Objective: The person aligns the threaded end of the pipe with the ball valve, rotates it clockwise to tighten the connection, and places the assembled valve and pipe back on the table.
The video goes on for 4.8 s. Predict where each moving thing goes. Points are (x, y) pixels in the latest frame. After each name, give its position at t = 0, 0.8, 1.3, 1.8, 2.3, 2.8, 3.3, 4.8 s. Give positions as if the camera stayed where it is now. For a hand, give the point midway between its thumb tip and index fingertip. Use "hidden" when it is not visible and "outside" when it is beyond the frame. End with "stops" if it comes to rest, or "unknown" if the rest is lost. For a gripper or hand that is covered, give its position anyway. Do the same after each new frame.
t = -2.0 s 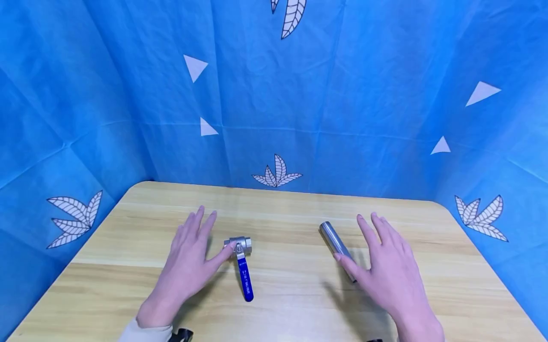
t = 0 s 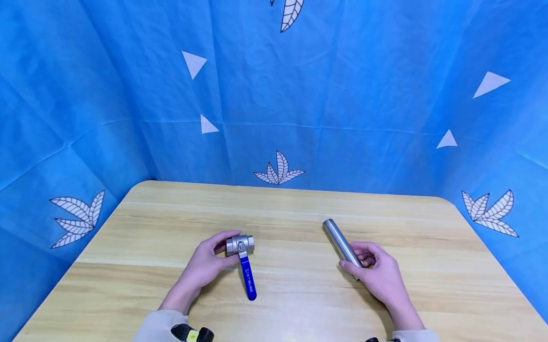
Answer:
ball valve with blue handle: (242, 249) (242, 249) (243, 250) (243, 252) (247, 256) (256, 261) (258, 265) (260, 265)
threaded steel pipe: (344, 248) (345, 246) (341, 252) (334, 258) (328, 261) (314, 262) (308, 265) (313, 263)
left hand: (236, 247) (238, 249) (238, 250) (238, 250) (244, 253) (255, 258) (259, 263) (263, 262)
right hand: (342, 255) (343, 255) (342, 259) (337, 263) (331, 264) (317, 266) (312, 269) (323, 255)

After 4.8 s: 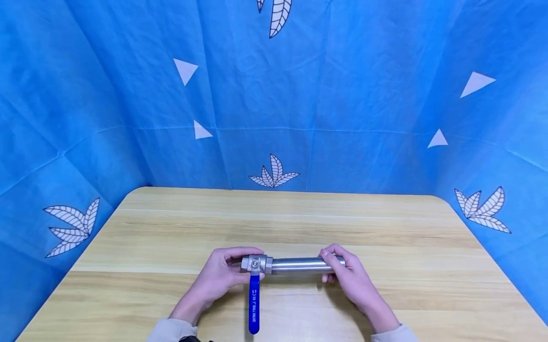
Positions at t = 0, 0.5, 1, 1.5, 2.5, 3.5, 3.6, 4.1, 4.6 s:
threaded steel pipe: (307, 264) (303, 257) (303, 257) (303, 257) (305, 259) (303, 256) (303, 258) (305, 263) (303, 254)

